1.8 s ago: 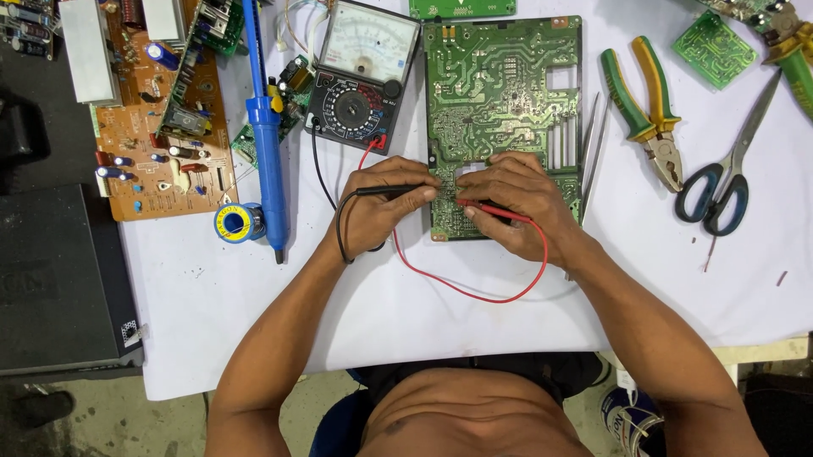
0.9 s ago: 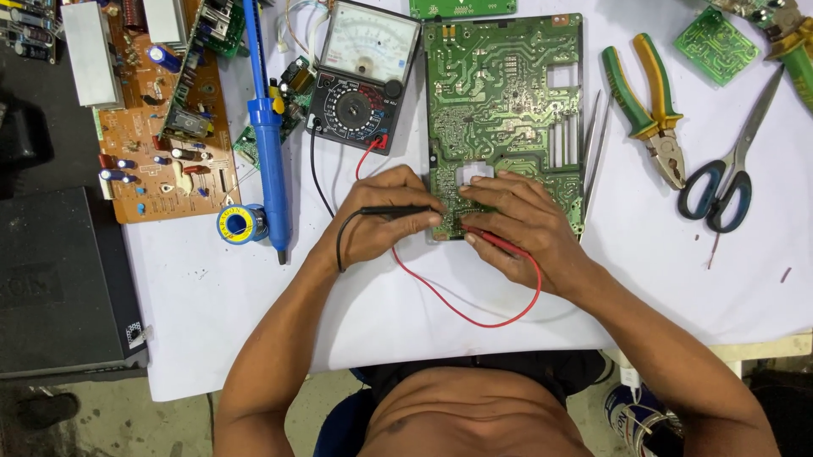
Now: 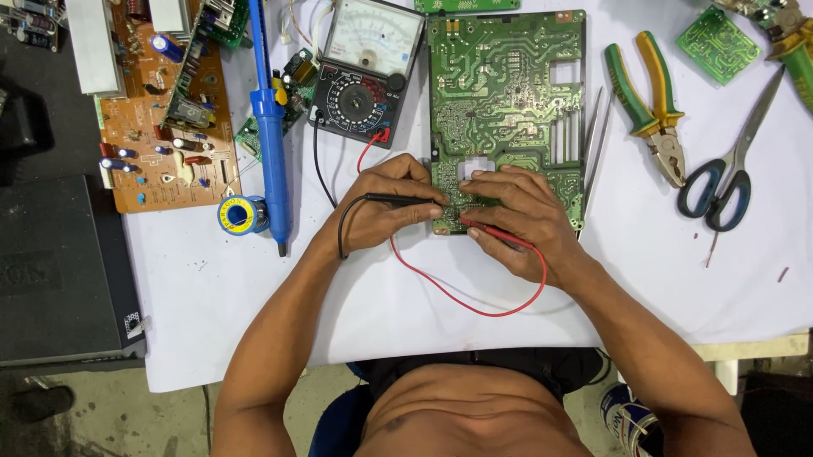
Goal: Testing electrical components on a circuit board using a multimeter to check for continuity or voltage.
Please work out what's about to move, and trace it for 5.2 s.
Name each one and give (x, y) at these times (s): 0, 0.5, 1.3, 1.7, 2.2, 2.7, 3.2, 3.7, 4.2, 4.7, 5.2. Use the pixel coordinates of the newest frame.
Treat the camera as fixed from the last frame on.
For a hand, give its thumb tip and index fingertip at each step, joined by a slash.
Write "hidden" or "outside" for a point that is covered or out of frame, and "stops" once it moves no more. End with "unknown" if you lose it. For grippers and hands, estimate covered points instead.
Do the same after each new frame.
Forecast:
black multimeter probe: (403, 199) (407, 201) (407, 204) (420, 210) (411, 210) (418, 209) (421, 212) (407, 154) (420, 159) (423, 162) (426, 164)
red multimeter probe: (499, 234) (507, 229) (523, 225) (517, 219) (518, 231) (514, 228) (517, 229) (546, 132) (518, 141) (510, 135) (509, 138)
left hand: (440, 212)/(445, 199) (445, 215)/(450, 201) (447, 216)/(454, 202) (455, 216)/(461, 200) (449, 227)/(458, 211) (453, 218)/(458, 202) (455, 221)/(462, 203) (435, 143)/(445, 125) (448, 142)/(449, 132) stops
right hand: (466, 227)/(461, 217) (473, 223)/(468, 215) (491, 221)/(487, 212) (485, 216)/(481, 207) (484, 224)/(480, 216) (483, 224)/(476, 215) (483, 225)/(479, 217) (512, 126)/(506, 118) (491, 137)/(490, 124) (481, 132)/(481, 121) (479, 134)/(478, 119)

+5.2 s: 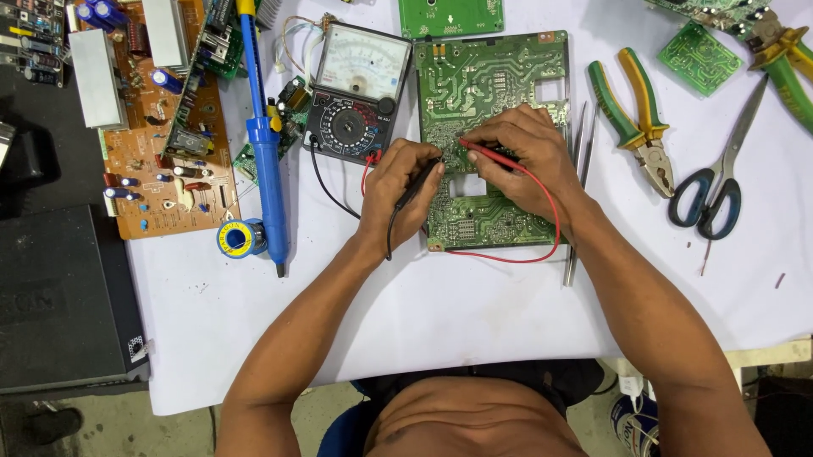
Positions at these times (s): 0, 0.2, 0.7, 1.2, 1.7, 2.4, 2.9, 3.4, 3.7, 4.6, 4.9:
red multimeter probe: (495, 156) (497, 153) (495, 159) (496, 158) (493, 155) (494, 156) (495, 155) (495, 154) (494, 150) (486, 150) (480, 150)
left hand: (436, 160)/(439, 155) (438, 165)/(438, 161) (441, 160)/(442, 154) (443, 164)/(441, 160) (438, 161)/(439, 156) (440, 161)/(441, 155) (438, 161)/(440, 158) (438, 163)/(438, 159) (438, 163)/(437, 157) (430, 155)/(427, 149) (426, 155)/(423, 149)

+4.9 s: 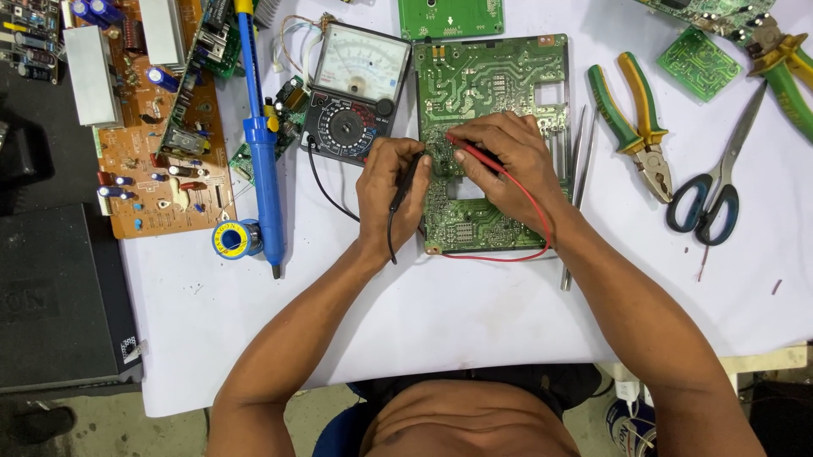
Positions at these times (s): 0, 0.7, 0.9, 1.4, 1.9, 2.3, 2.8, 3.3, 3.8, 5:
black multimeter probe: (406, 182) (409, 184) (407, 181) (408, 179) (411, 179) (415, 177) (417, 177) (422, 175) (422, 170) (421, 162)
red multimeter probe: (478, 154) (478, 156) (479, 163) (482, 153) (484, 151) (485, 150) (487, 149) (491, 149) (494, 146) (506, 136)
left hand: (424, 158)/(420, 152) (425, 161)/(422, 155) (424, 156)/(420, 151) (426, 153)/(424, 147) (430, 154)/(426, 148) (434, 153)/(432, 147) (439, 151)/(439, 146) (447, 150)/(447, 144) (445, 146)/(448, 138) (450, 144)/(451, 137)
right hand: (456, 152)/(450, 134) (456, 154)/(447, 141) (451, 162)/(447, 144) (455, 150)/(449, 133) (460, 148)/(453, 134) (461, 148)/(454, 133) (465, 146)/(459, 132) (466, 144)/(459, 131) (471, 139)/(466, 127) (474, 134)/(471, 123)

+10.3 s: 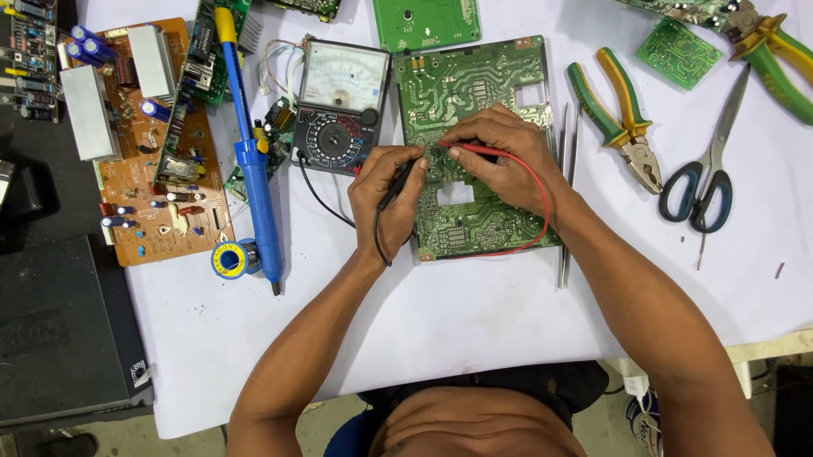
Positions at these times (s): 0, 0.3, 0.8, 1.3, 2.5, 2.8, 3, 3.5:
left hand: (421, 159)/(423, 151) (418, 159)/(420, 151) (418, 164)/(420, 157) (426, 171)/(428, 165) (416, 173)/(418, 165) (415, 170)/(417, 162) (417, 171)/(419, 165) (409, 167)/(407, 157)

